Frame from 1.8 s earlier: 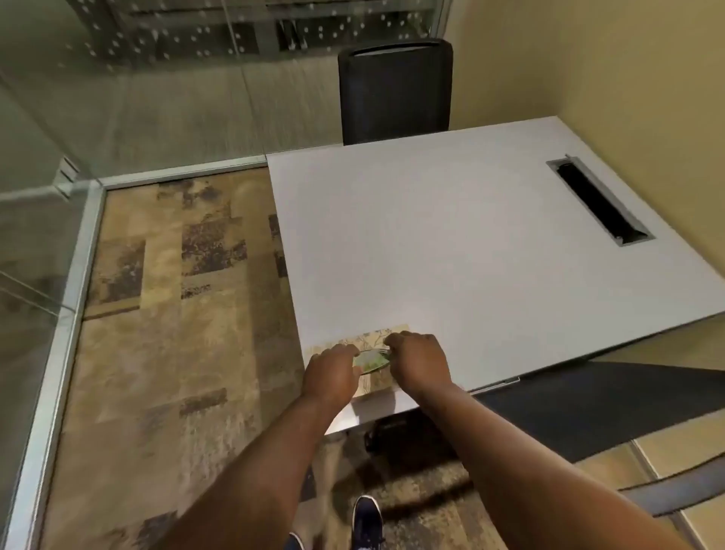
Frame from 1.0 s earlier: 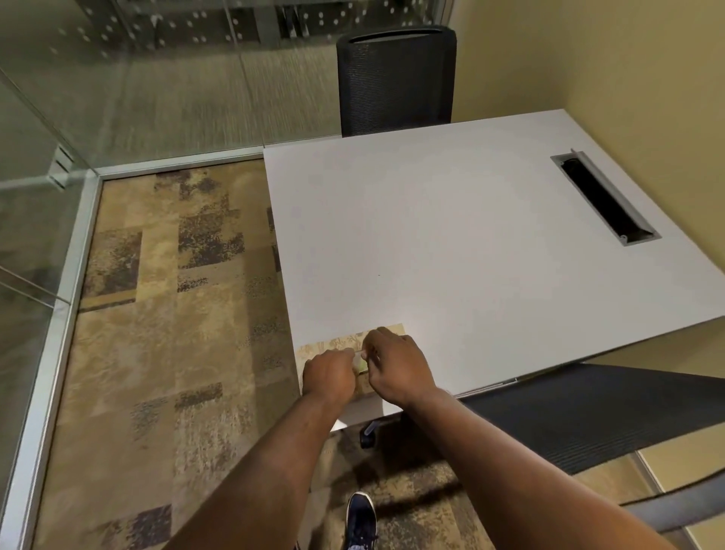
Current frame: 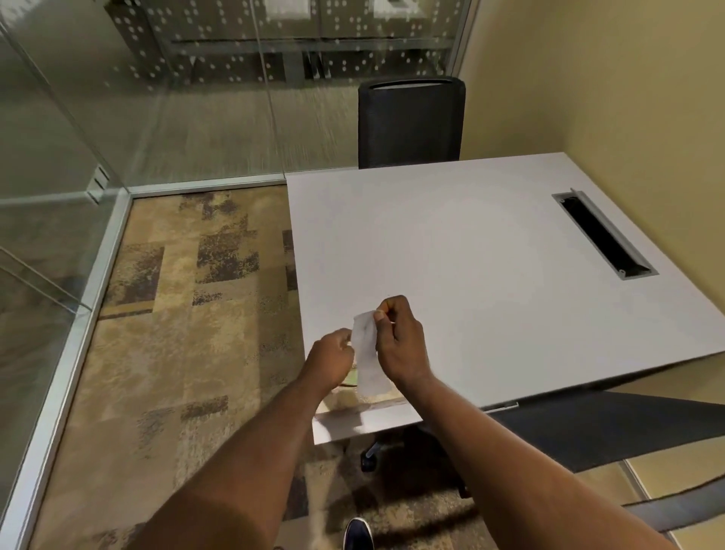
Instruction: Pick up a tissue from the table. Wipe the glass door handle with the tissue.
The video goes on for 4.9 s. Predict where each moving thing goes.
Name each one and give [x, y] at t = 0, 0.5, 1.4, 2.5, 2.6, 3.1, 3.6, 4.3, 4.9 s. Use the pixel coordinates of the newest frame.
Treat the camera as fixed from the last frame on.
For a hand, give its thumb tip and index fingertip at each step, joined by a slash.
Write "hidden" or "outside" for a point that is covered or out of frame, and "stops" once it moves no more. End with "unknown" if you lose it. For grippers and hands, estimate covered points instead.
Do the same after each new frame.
white paper tissue: [367, 353] [321, 330] outside hidden hidden outside outside outside hidden
left hand: [350, 353]/[359, 350] [319, 305]/[318, 318] outside unknown
right hand: [383, 313]/[380, 316] [345, 282]/[342, 278] outside unknown

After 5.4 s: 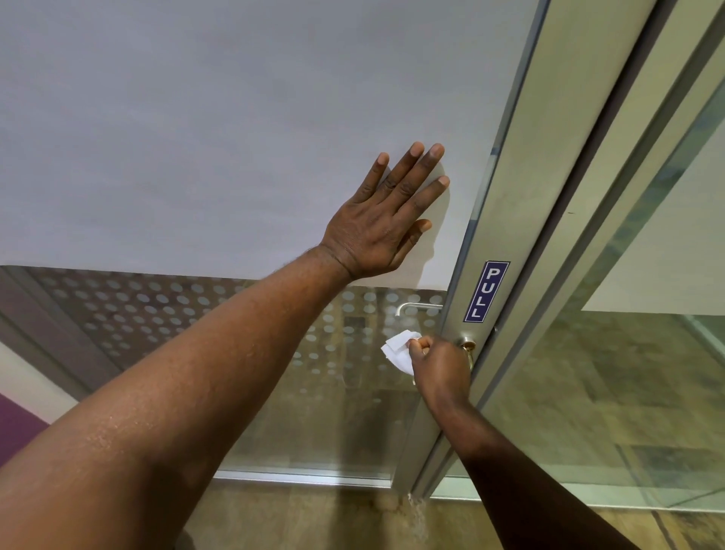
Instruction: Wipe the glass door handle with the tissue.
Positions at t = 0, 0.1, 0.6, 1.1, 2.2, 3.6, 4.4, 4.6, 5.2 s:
white paper tissue: [401, 350] [408, 351] [455, 386] [459, 379] [470, 357] [464, 358] [466, 377] [484, 381] [470, 355]
left hand: [423, 212]/[437, 164] [424, 212]/[439, 164] [456, 368]/[458, 349] [456, 368]/[457, 372] [455, 209]/[474, 171] [455, 205]/[467, 165] stops
right hand: [413, 338]/[415, 349] [422, 341]/[423, 347] [458, 355]/[455, 347] [454, 384]/[464, 352] [469, 370]/[467, 352] [471, 351]/[475, 351] [475, 373]/[476, 367] [495, 379]/[496, 366] [476, 356]/[486, 357]

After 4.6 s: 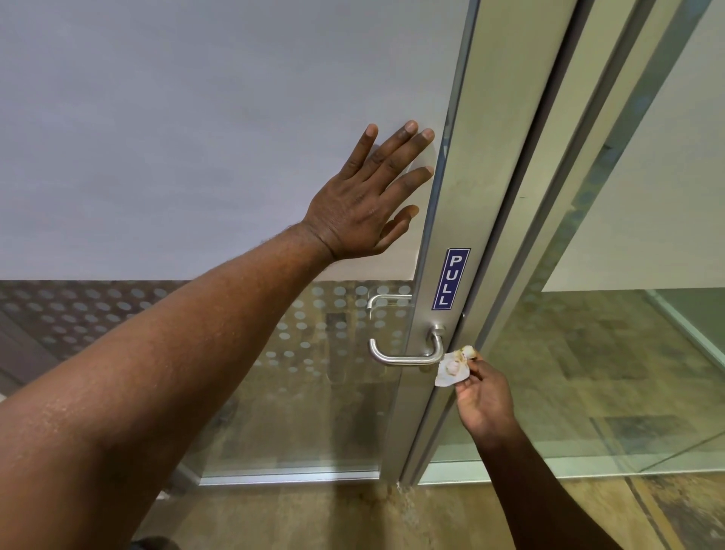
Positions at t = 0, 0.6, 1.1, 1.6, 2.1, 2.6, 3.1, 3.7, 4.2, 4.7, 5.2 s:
white paper tissue: [454, 366] [439, 342] [440, 333] [436, 342] [450, 361] [458, 349] [437, 352] [436, 338] [443, 348] [434, 359] [435, 362]
right hand: [465, 363]/[465, 351] [445, 342]/[455, 343] [437, 331]/[443, 341] [440, 343]/[433, 341] [452, 359]/[448, 349] [461, 354]/[464, 338] [441, 361]/[445, 346] [437, 341]/[437, 329] [443, 344]/[445, 342] [439, 367]/[432, 359] [437, 365]/[442, 358]

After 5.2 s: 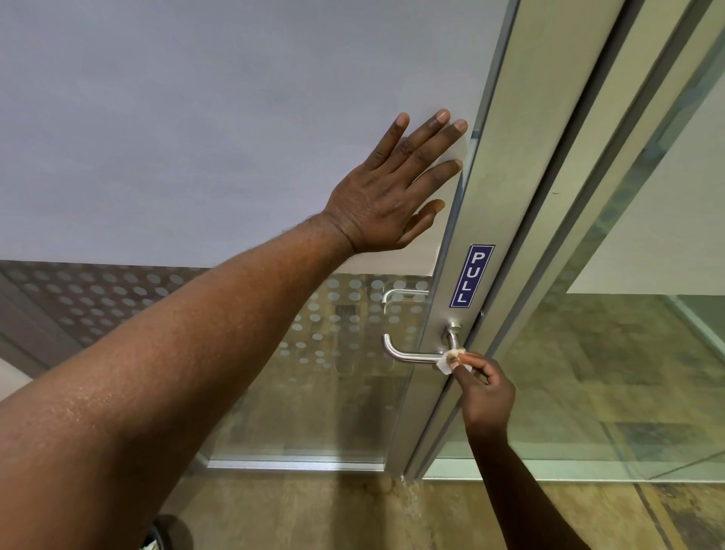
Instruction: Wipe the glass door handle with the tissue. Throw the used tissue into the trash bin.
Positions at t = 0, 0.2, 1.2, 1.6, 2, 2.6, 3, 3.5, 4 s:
white paper tissue: [451, 361] [443, 365] [416, 358] [474, 374] [399, 387] [171, 429] [4, 512] outside outside
left hand: [437, 189]/[446, 151] [437, 189]/[446, 150] [436, 191]/[448, 147] [428, 239]/[442, 198] [382, 389]/[383, 359] [164, 435]/[160, 418] outside outside outside
right hand: [452, 364]/[458, 357] [440, 375]/[446, 364] [421, 371]/[415, 353] [485, 378]/[475, 370] [402, 383]/[400, 369] [186, 416]/[175, 409] [20, 494]/[13, 495] outside outside

